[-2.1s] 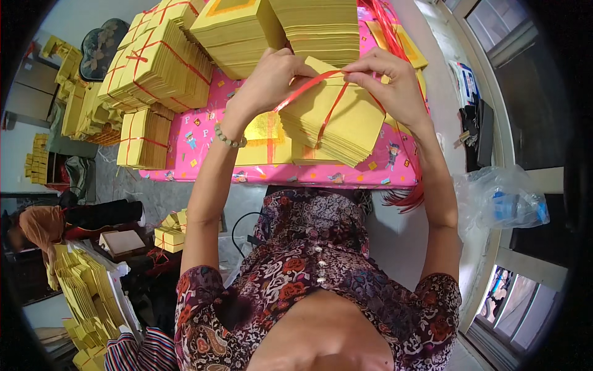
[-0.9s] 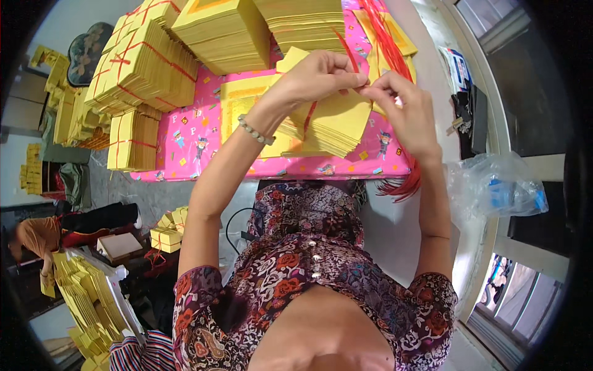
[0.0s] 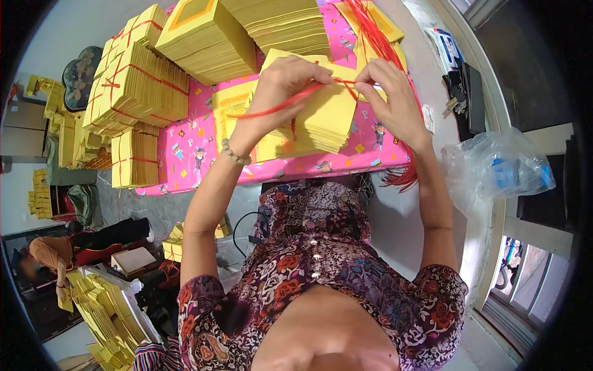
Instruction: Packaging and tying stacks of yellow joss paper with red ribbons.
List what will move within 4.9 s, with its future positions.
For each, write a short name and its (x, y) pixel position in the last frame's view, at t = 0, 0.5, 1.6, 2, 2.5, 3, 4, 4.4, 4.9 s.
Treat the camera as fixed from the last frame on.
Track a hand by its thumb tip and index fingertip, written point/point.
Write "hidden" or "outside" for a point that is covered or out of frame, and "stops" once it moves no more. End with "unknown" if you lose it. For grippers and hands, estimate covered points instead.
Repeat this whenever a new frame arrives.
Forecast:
red tying ribbon: (339, 82) (339, 90) (342, 97) (340, 92) (344, 90) (349, 89) (330, 102) (333, 89) (331, 91)
left hand: (326, 86)/(328, 81) (334, 78)/(334, 80) (324, 83)/(327, 86) (329, 78)/(329, 84) (340, 91)/(340, 87) (345, 90)/(336, 91) (319, 91)/(328, 93) (326, 88)/(336, 84) (325, 89)/(332, 83)
right hand: (360, 86)/(365, 84) (362, 99)/(367, 96) (360, 110)/(364, 109) (364, 107)/(367, 105) (350, 86)/(354, 81) (355, 81)/(361, 78) (343, 97)/(341, 87) (344, 93)/(340, 85) (340, 85)/(334, 78)

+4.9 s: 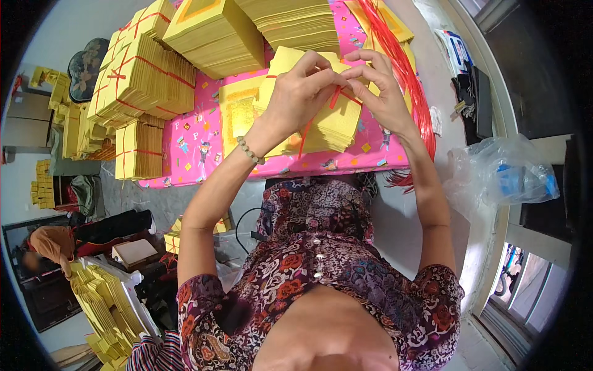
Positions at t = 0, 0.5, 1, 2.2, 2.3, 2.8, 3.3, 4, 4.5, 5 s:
bundle of folded yellow joss paper: (315, 104) (315, 103) (316, 98) (313, 91) (314, 96) (315, 85) stops
red tying ribbon: (340, 89) (336, 89) (338, 92) (311, 57) (307, 66) (313, 76) stops
left hand: (334, 86)/(342, 81) (320, 95)/(319, 88) (322, 108)/(321, 87) (256, 60)/(263, 50) (249, 55)/(261, 50) (273, 82)/(266, 70) (281, 81)/(269, 70) (286, 82)/(274, 73) (288, 76)/(275, 69) (266, 74)/(280, 75)
right hand: (350, 83)/(343, 76) (361, 90)/(363, 83) (368, 87)/(365, 74) (381, 66)/(358, 63) (380, 68)/(357, 68) (368, 72)/(351, 90) (364, 79)/(364, 64) (359, 82)/(361, 67) (353, 78)/(361, 63) (356, 80)/(347, 75)

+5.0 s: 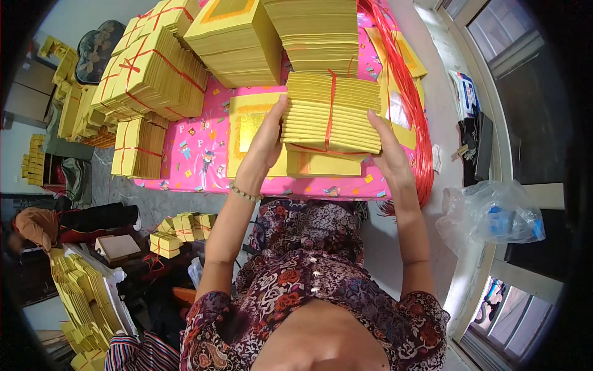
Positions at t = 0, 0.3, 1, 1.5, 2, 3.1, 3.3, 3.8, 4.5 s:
bundle of folded yellow joss paper: (332, 113) (338, 114) (334, 123) (333, 131) (326, 128) (324, 113) (274, 74) (108, 7) (127, 18)
red tying ribbon: (331, 107) (338, 97) (358, 124) (344, 147) (334, 141) (337, 130) (308, 102) outside (126, 2)
left hand: (286, 94)/(296, 96) (272, 94)/(300, 94) (286, 149)/(283, 102) (304, 179)/(274, 111) (321, 181)/(264, 112) (307, 168)/(255, 99) (253, 135)/(189, 70) (53, 39)/(78, 21) (105, 23)/(120, 24)
right hand: (369, 113)/(360, 105) (376, 120)/(372, 104) (371, 167)/(383, 121) (359, 168)/(377, 128) (349, 169)/(374, 125) (355, 153)/(366, 126) (343, 119)/(348, 81) (355, 132)/(357, 108) (362, 142)/(365, 124)

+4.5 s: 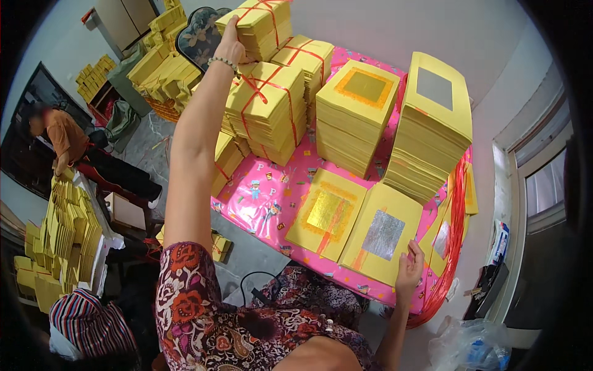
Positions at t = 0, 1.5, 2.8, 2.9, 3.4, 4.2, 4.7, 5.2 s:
yellow gold-foil joss paper sheets: (327, 212) (328, 210) (328, 210) (328, 209) (328, 210) (335, 195) (336, 187) (330, 179)
left hand: (240, 17)/(250, 28) (306, 248)/(313, 233) (307, 242)/(309, 236) (307, 242)/(309, 236) (308, 241)/(307, 235) (319, 204)/(319, 189) (336, 181)/(343, 168) (330, 176)/(334, 170)
right hand: (403, 256)/(412, 242) (328, 251)/(332, 243) (333, 255)/(337, 243) (333, 255)/(337, 242) (331, 256)/(337, 245) (351, 204)/(362, 193) (345, 213)/(347, 206) (326, 195)/(326, 194)

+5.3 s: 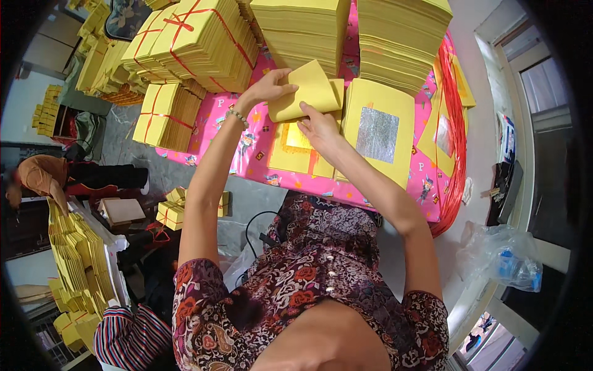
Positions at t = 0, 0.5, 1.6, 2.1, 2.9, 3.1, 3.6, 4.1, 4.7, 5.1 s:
yellow gold-foil joss paper sheets: (303, 92) (334, 104) (374, 146) (375, 144) (381, 166) (372, 169) (357, 174) (338, 162) (317, 142) (247, 150)
left hand: (298, 88)/(300, 82) (319, 104)/(313, 88) (365, 118)/(368, 105) (365, 121)/(365, 111) (360, 148)/(358, 133) (353, 147)/(353, 136) (342, 147)/(345, 132) (327, 138)/(331, 124) (300, 120)/(301, 102) (242, 132)/(250, 122)
right hand: (300, 104)/(304, 102) (339, 118)/(344, 102) (395, 139)/(382, 127) (395, 139)/(386, 128) (397, 160)/(397, 139) (393, 153)/(388, 143) (391, 144)/(385, 152) (360, 163)/(353, 163) (336, 179)/(335, 182) (337, 158)/(338, 150)

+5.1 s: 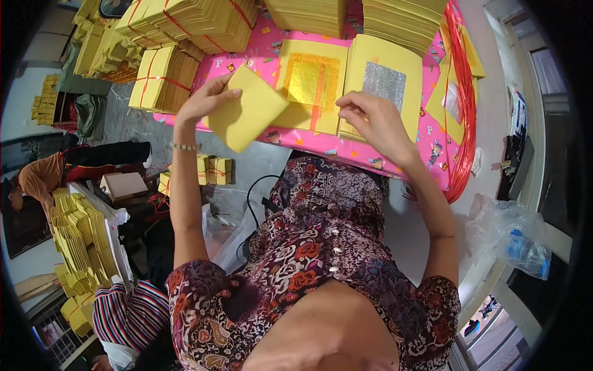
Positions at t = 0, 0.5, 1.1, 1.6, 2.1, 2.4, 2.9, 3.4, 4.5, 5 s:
yellow gold-foil joss paper sheets: (246, 108) (238, 92) (241, 92) (234, 92) stops
left hand: (240, 89)/(249, 80) (241, 79)/(249, 69) (248, 75)/(253, 59) (296, 132)/(296, 107) (295, 132)/(296, 109) (295, 132)/(296, 109) (295, 132)/(296, 109) (294, 132)/(296, 109) (296, 128)/(297, 112) (296, 125)/(292, 118)
right hand: (342, 113)/(343, 106) (325, 137)/(321, 115) (329, 125)/(331, 116) (325, 120)/(332, 114) (325, 120)/(332, 116) stops

